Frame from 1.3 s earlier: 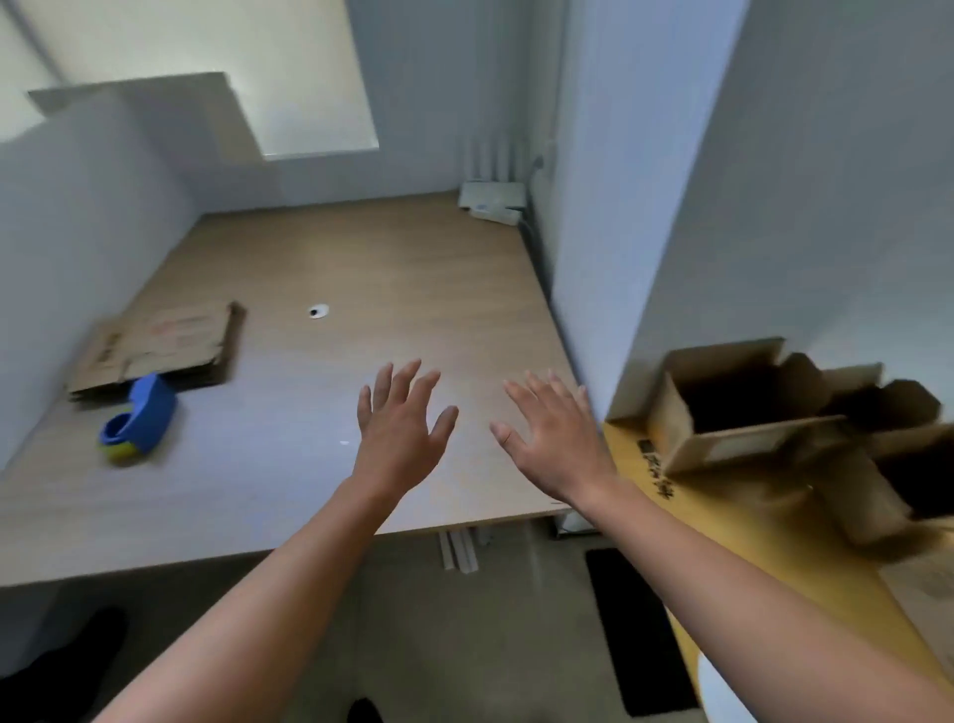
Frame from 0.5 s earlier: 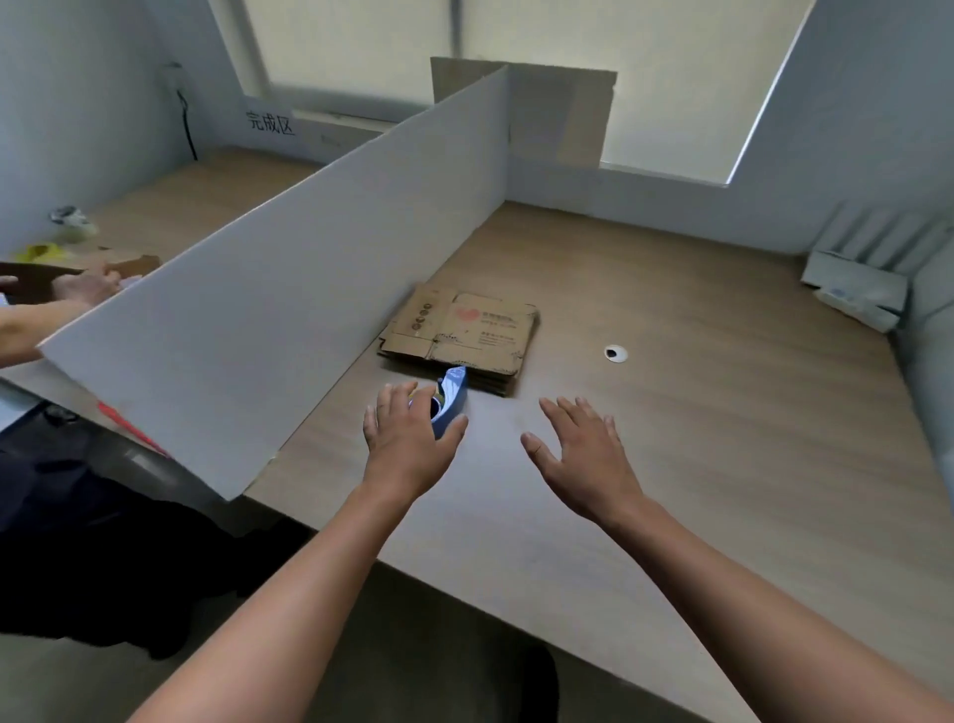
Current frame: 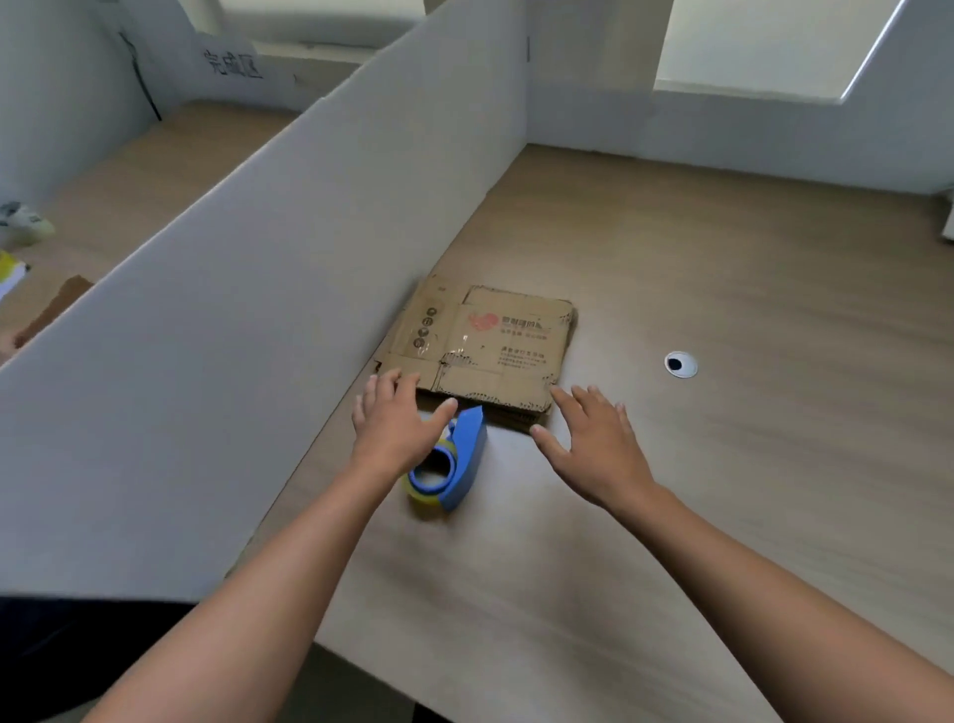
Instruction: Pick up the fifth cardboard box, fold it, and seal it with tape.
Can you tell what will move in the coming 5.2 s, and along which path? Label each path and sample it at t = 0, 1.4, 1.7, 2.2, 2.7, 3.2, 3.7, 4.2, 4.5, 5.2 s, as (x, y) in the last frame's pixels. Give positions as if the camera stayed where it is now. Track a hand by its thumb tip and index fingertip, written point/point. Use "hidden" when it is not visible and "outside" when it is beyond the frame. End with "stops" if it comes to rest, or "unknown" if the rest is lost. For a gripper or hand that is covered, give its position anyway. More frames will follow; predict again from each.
brown cardboard box with red heart logo: (480, 344) (590, 336) (696, 396) (763, 473) (775, 482) (730, 477) (736, 507) (733, 537) (732, 535) (707, 530)
left hand: (450, 396)/(412, 370) (525, 307)/(479, 290) (650, 367)/(593, 348) (707, 448)/(665, 395) (747, 446)/(691, 409) (649, 398)/(692, 428) (679, 483)/(667, 434) (689, 538)/(664, 484) (673, 515)/(666, 433) (662, 474)/(646, 439)
right hand: (539, 422)/(558, 382) (689, 350)/(686, 329) (799, 418)/(793, 404) (863, 505)/(868, 481) (854, 511)/(840, 487) (887, 491)/(857, 452) (921, 528)/(829, 498) (825, 592)/(834, 547) (810, 575)/(885, 501) (808, 537)/(823, 494)

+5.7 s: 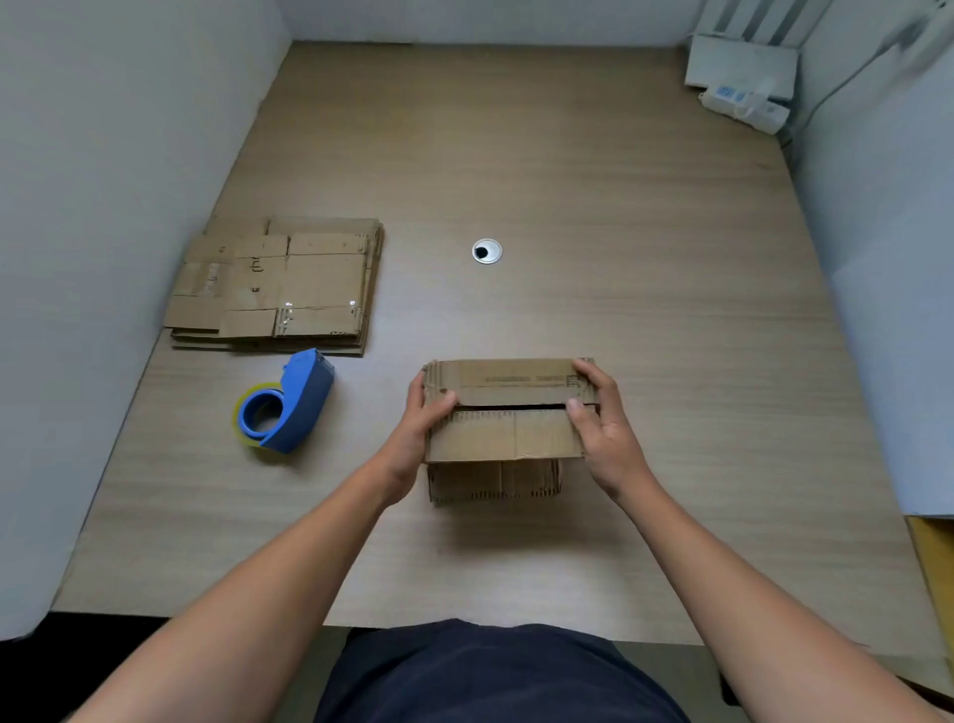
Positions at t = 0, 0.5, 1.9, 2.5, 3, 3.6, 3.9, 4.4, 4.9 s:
brown cardboard box with red heart logo: (505, 426) (509, 413) (461, 406) (464, 411) stops
blue tape dispenser: (285, 404) (285, 404) (290, 393) (387, 351) (403, 366) (396, 368) (401, 373) (397, 377) (405, 381)
left hand: (457, 393)/(449, 375) (454, 380)/(454, 377) (322, 395)/(259, 378) (400, 375)/(380, 315) (415, 398)/(423, 331) (403, 407)/(418, 339) (409, 408)/(420, 341) (403, 414)/(418, 344) (410, 419)/(430, 347)
right hand: (572, 401)/(573, 363) (582, 394)/(584, 355) (441, 389)/(447, 342) (458, 388)/(472, 355) (477, 368)/(478, 326) (510, 351)/(507, 360) (498, 350)/(510, 362) (537, 376)/(546, 383) (547, 375)/(550, 383)

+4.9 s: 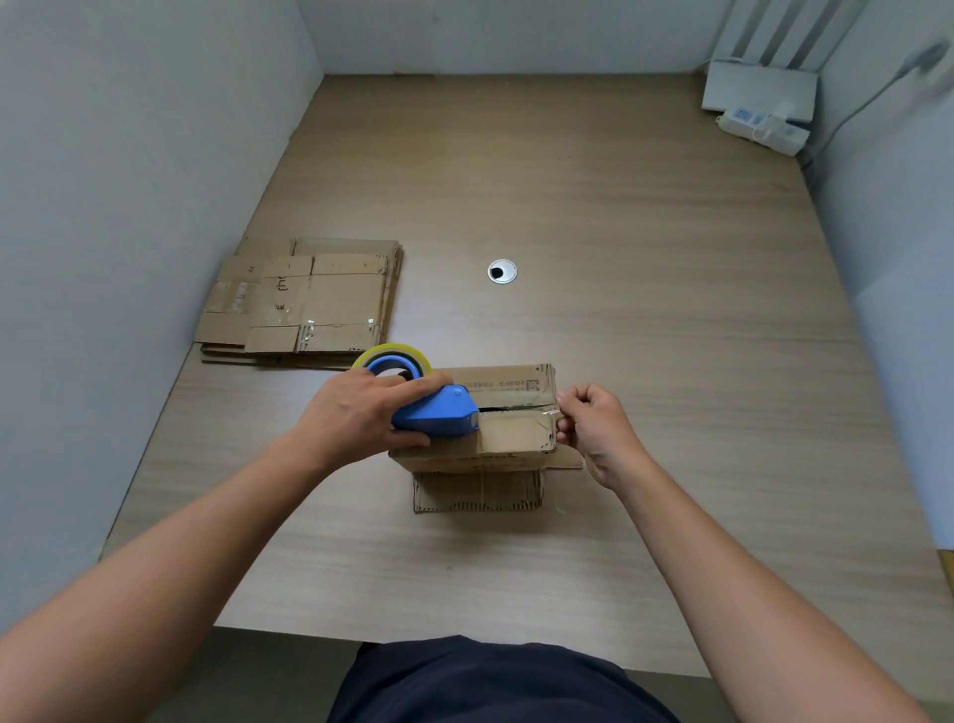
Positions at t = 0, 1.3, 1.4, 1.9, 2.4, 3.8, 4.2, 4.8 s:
brown cardboard box with red heart logo: (481, 435) (480, 440) (477, 439) (472, 434) (468, 434) stops
blue tape dispenser: (419, 398) (425, 400) (425, 399) (328, 399) (306, 407) (299, 428) (302, 422) (311, 420)
left hand: (422, 436)/(442, 366) (436, 438)/(450, 367) (442, 437)/(447, 364) (358, 401)/(368, 370) (337, 411)/(341, 393) (334, 424)/(305, 404) (337, 415)/(305, 398) (341, 412)/(315, 381)
right hand: (558, 395)/(561, 403) (505, 377)/(511, 342) (506, 378)/(516, 343) (501, 386)/(517, 342) (492, 389)/(512, 341) (396, 433)/(378, 404) (385, 435)/(401, 418) (443, 456)/(459, 382)

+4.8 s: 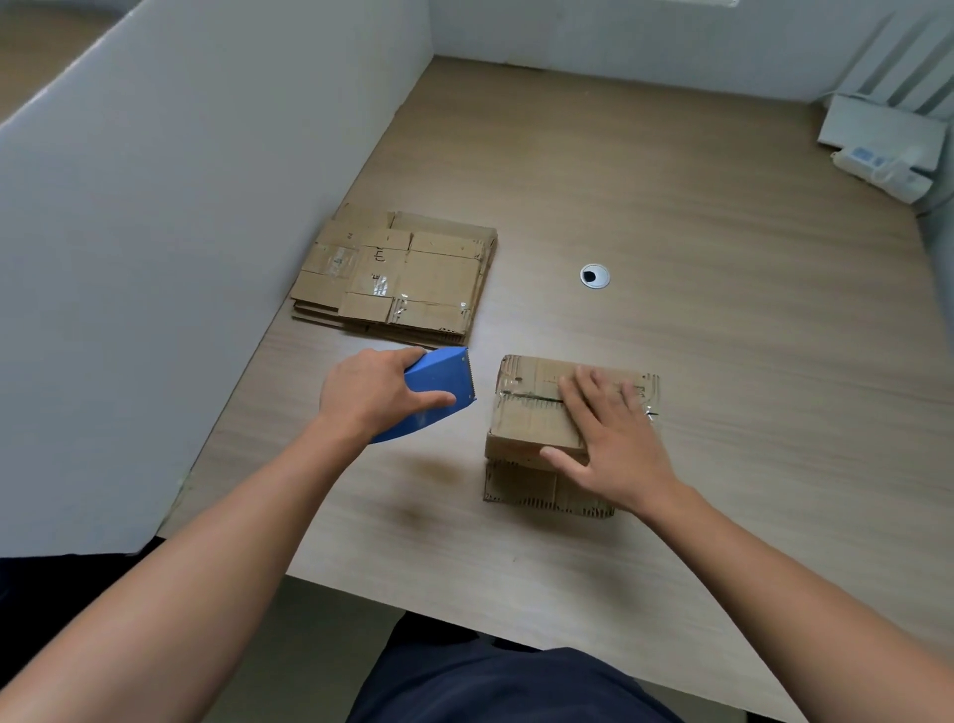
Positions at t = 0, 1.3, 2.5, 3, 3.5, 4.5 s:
brown cardboard box with red heart logo: (566, 429) (509, 382) stops
blue tape dispenser: (419, 392) (444, 377) (448, 381) (446, 381) (406, 420) (404, 426)
left hand: (452, 389)/(425, 355) (448, 401)/(475, 345) (453, 411)/(481, 350) (447, 412)/(470, 344) (409, 441)/(433, 382) (409, 443)/(435, 383)
right hand: (546, 449)/(565, 379) (527, 439)/(523, 391) (503, 394)/(501, 396) (528, 386)/(526, 402) (558, 439)/(557, 461) (555, 431)/(554, 454)

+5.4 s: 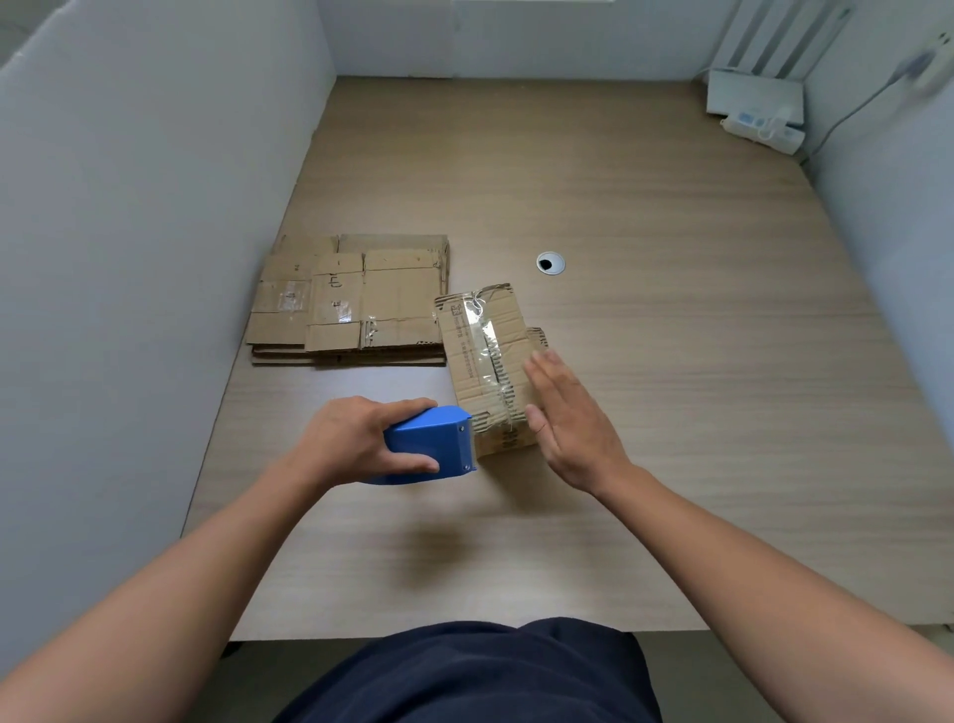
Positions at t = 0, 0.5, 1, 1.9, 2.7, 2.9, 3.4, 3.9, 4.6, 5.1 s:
brown cardboard box with red heart logo: (492, 367) (495, 365) (496, 364) (497, 365) (497, 367) (498, 365) (506, 370) (515, 382) (539, 387) (583, 400)
blue tape dispenser: (419, 443) (415, 437) (407, 437) (390, 433) (392, 425) (389, 417) (336, 416) (380, 420) (389, 397) (444, 391)
left hand: (433, 460)/(435, 396) (430, 451)/(430, 391) (424, 450)/(421, 394) (419, 438)/(408, 388) (423, 434)/(409, 391) (418, 426)/(400, 385) (370, 420)/(343, 391) (412, 419)/(382, 382) (418, 394)/(388, 353) (470, 391)/(447, 352)
right hand: (529, 405)/(528, 361) (508, 418)/(503, 375) (479, 422)/(463, 381) (478, 423)/(468, 380) (477, 423)/(468, 382) (471, 418)/(462, 374) (475, 424)/(460, 383) (455, 432)/(483, 367) (527, 420)/(521, 366) (527, 432)/(564, 374)

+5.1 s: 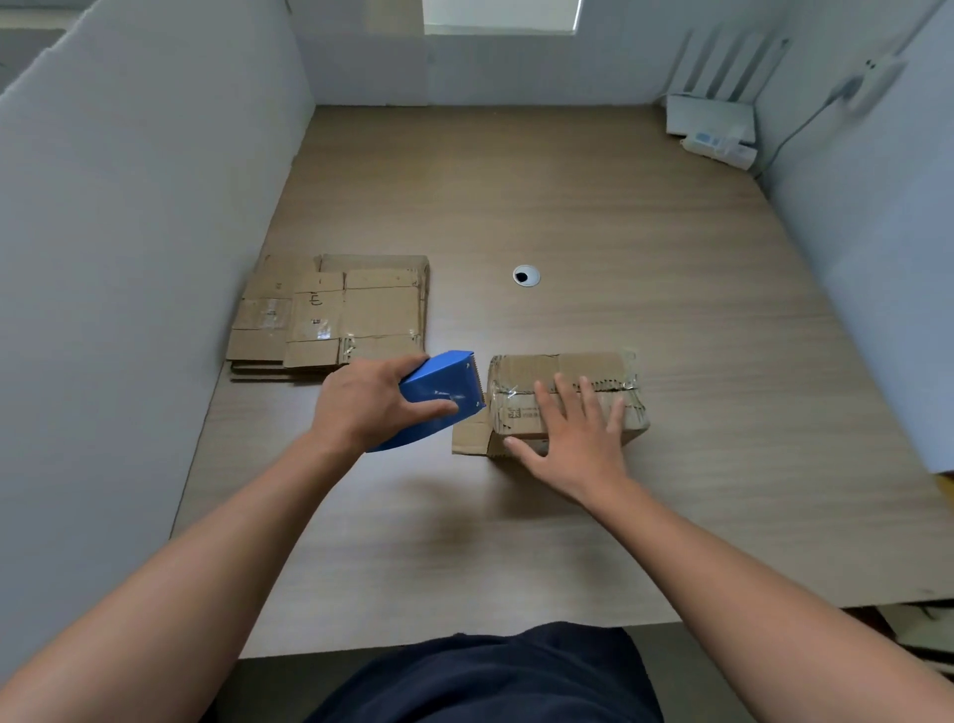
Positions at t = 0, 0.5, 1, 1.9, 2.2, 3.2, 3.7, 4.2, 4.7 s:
brown cardboard box with red heart logo: (560, 402) (551, 405) (557, 414) (570, 414) (570, 414) (570, 414) (570, 414) (556, 415) (542, 418)
blue tape dispenser: (426, 398) (431, 416) (525, 438) (551, 432) (567, 437) (512, 478) (496, 486) (486, 484) (466, 494)
left hand: (451, 396)/(428, 361) (457, 417)/(430, 374) (555, 456)/(518, 398) (571, 458)/(544, 392) (584, 466)/(562, 394) (539, 488)/(503, 433) (521, 498)/(488, 439) (512, 493)/(474, 434) (501, 505)/(456, 440)
right hand: (507, 435)/(542, 379) (520, 454)/(533, 389) (601, 463)/(557, 407) (596, 408)/(596, 414) (610, 414)/(615, 422) (630, 437)/(634, 444) (611, 435)/(614, 444) (578, 435)/(557, 396) (545, 463)/(501, 423)

